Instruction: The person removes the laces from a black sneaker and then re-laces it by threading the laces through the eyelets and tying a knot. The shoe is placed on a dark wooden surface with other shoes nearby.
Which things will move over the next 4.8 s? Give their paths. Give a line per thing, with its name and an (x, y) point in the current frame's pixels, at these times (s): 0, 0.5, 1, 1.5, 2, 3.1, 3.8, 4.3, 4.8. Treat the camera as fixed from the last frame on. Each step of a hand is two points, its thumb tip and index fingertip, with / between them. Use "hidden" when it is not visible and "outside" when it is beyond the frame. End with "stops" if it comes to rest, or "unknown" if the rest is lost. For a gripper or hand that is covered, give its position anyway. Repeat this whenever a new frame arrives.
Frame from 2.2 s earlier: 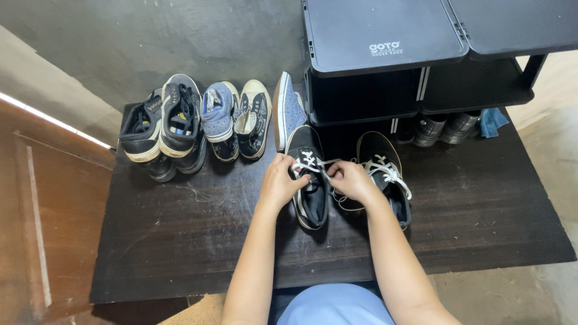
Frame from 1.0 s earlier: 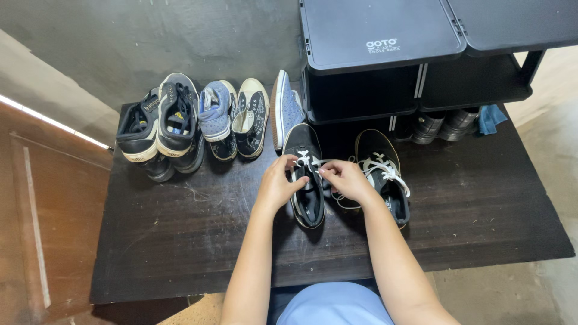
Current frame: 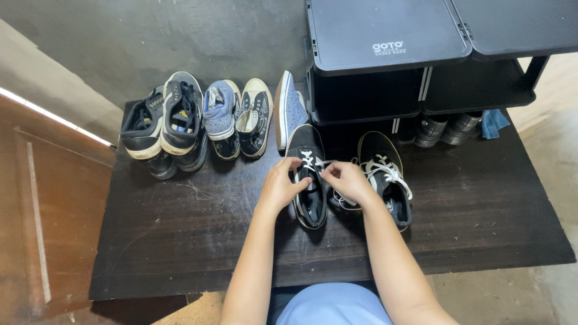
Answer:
white shoelace: (318, 166) (314, 165) (323, 169) (322, 163) (319, 156) (330, 164) (306, 166) stops
left hand: (310, 181)/(299, 162) (309, 182)/(300, 163) (309, 180)/(301, 160) (307, 161)/(303, 151) (275, 148)/(273, 144) (308, 184)/(299, 156) (295, 179)/(292, 162) stops
right hand: (322, 175)/(326, 175) (319, 167)/(324, 169) (330, 157)/(331, 167) (343, 157)/(340, 167) (364, 154)/(361, 166) (393, 137)/(419, 124) (311, 179)/(310, 172) (313, 173)/(313, 167) (311, 178)/(311, 172)

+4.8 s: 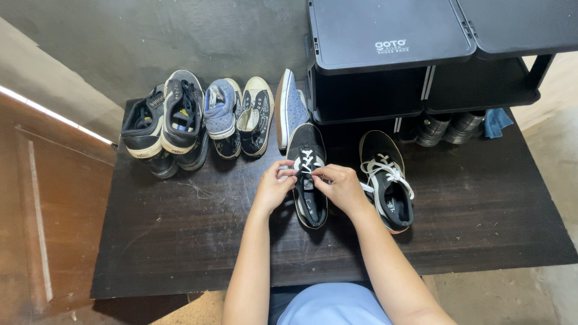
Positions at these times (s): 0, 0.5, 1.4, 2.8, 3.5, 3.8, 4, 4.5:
left hand: (295, 178)/(293, 163) (295, 178)/(293, 163) (301, 173)/(299, 162) (270, 177)/(267, 166) (276, 181)/(272, 171) (305, 168)/(298, 177) (305, 172)/(298, 183) (309, 170)/(304, 175)
right hand: (313, 178)/(314, 172) (314, 178)/(314, 173) (312, 180)/(312, 173) (315, 183)/(316, 173) (320, 183)/(319, 162) (315, 182)/(320, 168) (318, 179)/(327, 184) (319, 176)/(323, 161)

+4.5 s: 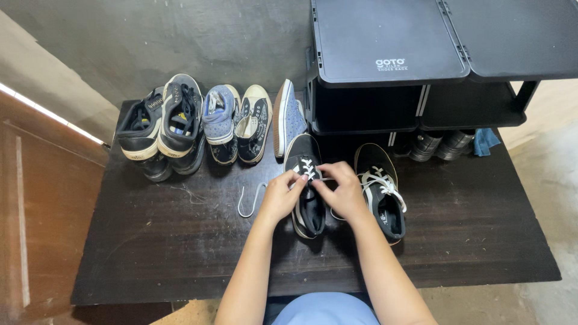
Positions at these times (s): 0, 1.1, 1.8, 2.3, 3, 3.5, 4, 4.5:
left hand: (305, 177)/(301, 182) (302, 182)/(299, 185) (281, 183)/(288, 194) (297, 182)/(292, 193) (305, 188)/(300, 185) (317, 185)/(314, 181) stops
right hand: (316, 183)/(320, 169) (313, 179)/(314, 173) (330, 174)/(341, 159) (308, 184)/(304, 178) (316, 193)/(323, 182) (325, 186)/(325, 181) stops

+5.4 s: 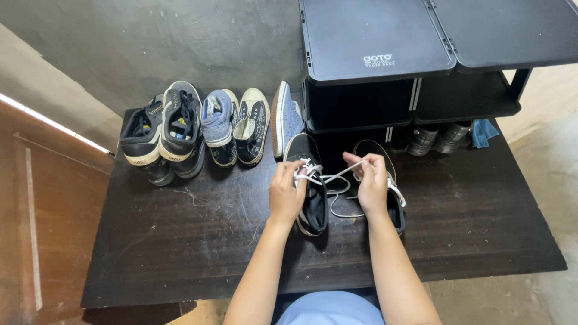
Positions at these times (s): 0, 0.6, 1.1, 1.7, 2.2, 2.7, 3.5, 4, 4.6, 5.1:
black sneaker with white stripe: (307, 184) (307, 184) (307, 186) (306, 184) (295, 187) stops
white shoelace: (325, 179) (327, 178) (316, 177) (318, 183) (318, 188) (304, 178) (303, 178) (315, 179) (324, 176) (316, 165)
left hand: (305, 170)/(302, 162) (310, 170)/(306, 155) (314, 176)/(309, 164) (303, 181)/(302, 164) (292, 180)/(291, 169) (293, 187)/(289, 172) (293, 189)/(291, 177) (319, 181)/(317, 172) (322, 178)/(323, 169) (274, 162)/(273, 158)
right hand: (367, 159)/(362, 159) (370, 159)/(370, 156) (325, 183)/(323, 175) (325, 183)/(326, 177) (344, 176)/(352, 179) (310, 191)/(318, 190) (311, 183)/(317, 190) (321, 177)/(322, 183) (329, 174)/(330, 181) (405, 149)/(395, 170)

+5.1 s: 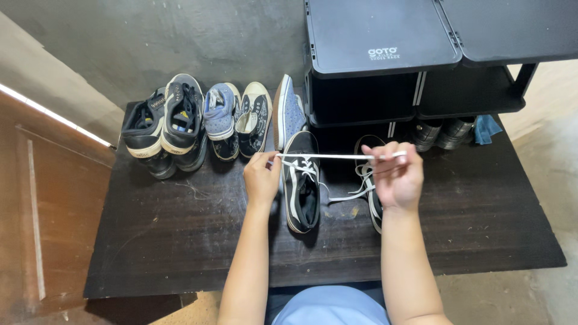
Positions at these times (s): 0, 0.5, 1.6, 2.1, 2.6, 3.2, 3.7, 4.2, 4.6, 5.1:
white shoelace: (321, 160) (338, 175) (300, 174) (300, 174) (297, 177) (297, 177) (296, 176) (290, 184) (304, 175) (301, 178)
left hand: (278, 157)/(277, 153) (327, 184)/(323, 154) (289, 184)/(291, 175) (290, 185)/(291, 177) (278, 187)/(281, 183) (287, 185)/(287, 181) (282, 185)/(282, 173) (248, 197)/(246, 197) (299, 183)/(297, 176) (276, 191)/(272, 190)
right hand: (410, 144)/(400, 165) (392, 133)/(390, 124) (300, 185)/(302, 182) (296, 186)/(298, 182) (296, 187)/(300, 175) (298, 191)/(298, 175) (302, 187)/(300, 171) (310, 186)/(307, 167) (310, 191)/(310, 162) (310, 190)/(315, 169)

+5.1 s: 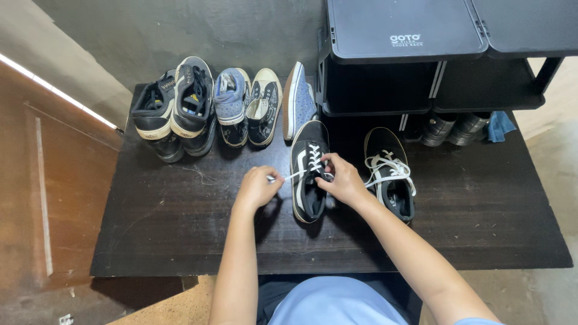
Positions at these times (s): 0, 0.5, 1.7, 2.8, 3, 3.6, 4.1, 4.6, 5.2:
white shoelace: (306, 168) (313, 165) (318, 158) (319, 165) (322, 159) (315, 163) (317, 162) (318, 162) (313, 167)
left hand: (281, 180)/(276, 179) (293, 161)/(287, 170) (327, 167)/(324, 164) (320, 147)/(323, 137) (302, 138)/(307, 127) (253, 151)/(258, 147) (306, 170)/(305, 165) (313, 160)/(309, 158) (292, 166)/(290, 170)
right hand: (316, 181)/(321, 160) (347, 145)/(349, 164) (328, 160)/(312, 169) (327, 168)/(325, 158) (343, 154)/(337, 151) (396, 145)/(385, 141) (326, 173)/(325, 163) (327, 168)/(330, 166) (319, 182)/(324, 168)

